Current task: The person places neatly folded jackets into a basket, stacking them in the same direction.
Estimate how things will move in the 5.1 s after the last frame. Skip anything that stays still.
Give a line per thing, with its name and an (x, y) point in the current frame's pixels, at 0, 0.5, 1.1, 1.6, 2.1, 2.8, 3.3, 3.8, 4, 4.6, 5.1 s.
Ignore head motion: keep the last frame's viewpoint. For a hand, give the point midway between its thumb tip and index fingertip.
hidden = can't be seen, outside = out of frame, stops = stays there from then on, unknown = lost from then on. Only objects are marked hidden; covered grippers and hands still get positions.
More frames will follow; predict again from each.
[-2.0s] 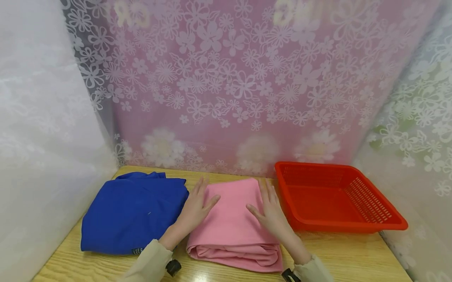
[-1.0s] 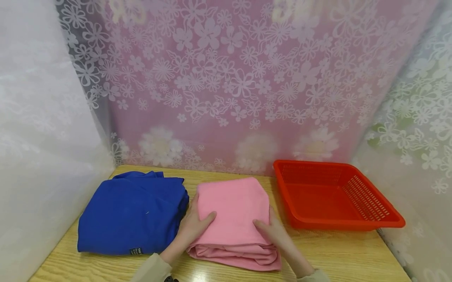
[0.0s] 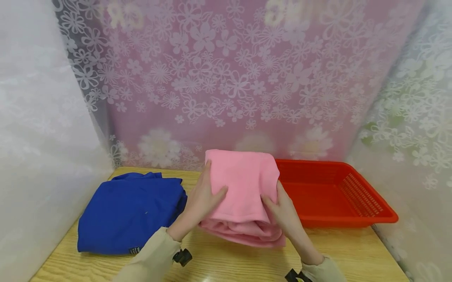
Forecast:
folded pink jacket: (242, 196) (282, 179) (332, 176) (327, 187) (321, 189) (316, 191) stops
left hand: (223, 172) (255, 153) (302, 158) (301, 175) (307, 183) (302, 188) (266, 177) (204, 173) (175, 178) (119, 192) (118, 196)
right hand: (271, 184) (309, 166) (355, 161) (350, 177) (348, 178) (334, 192) (312, 183) (254, 183) (232, 188) (177, 203) (168, 211)

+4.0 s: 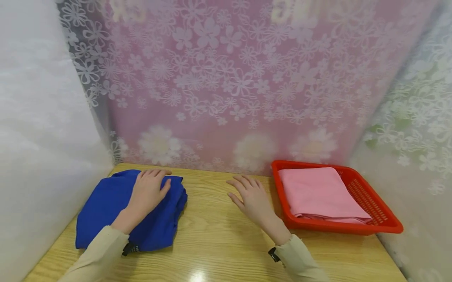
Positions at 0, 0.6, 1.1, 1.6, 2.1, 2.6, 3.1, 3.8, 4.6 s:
folded blue jacket: (129, 211) (129, 211) (131, 211) (132, 211) (138, 211) (144, 212) (152, 212) (166, 212) (184, 213)
left hand: (176, 177) (119, 190) (118, 194) (120, 194) (125, 194) (131, 195) (138, 196) (151, 195) (168, 196)
right hand: (233, 188) (178, 203) (168, 211) (167, 212) (173, 211) (180, 211) (186, 211) (200, 212) (217, 210)

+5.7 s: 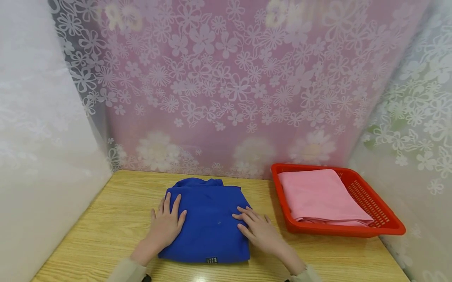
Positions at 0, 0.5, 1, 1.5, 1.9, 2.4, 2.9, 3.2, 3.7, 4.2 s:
folded blue jacket: (206, 221) (215, 223) (220, 222) (220, 221) (219, 222) (220, 222) (224, 220) (234, 208) (291, 191) (335, 182)
left hand: (189, 203) (197, 205) (203, 204) (193, 206) (191, 208) (199, 206) (203, 200) (212, 187) (258, 168) (297, 164)
right hand: (239, 220) (247, 222) (253, 220) (254, 215) (260, 214) (253, 210) (255, 204) (268, 192) (328, 174) (374, 167)

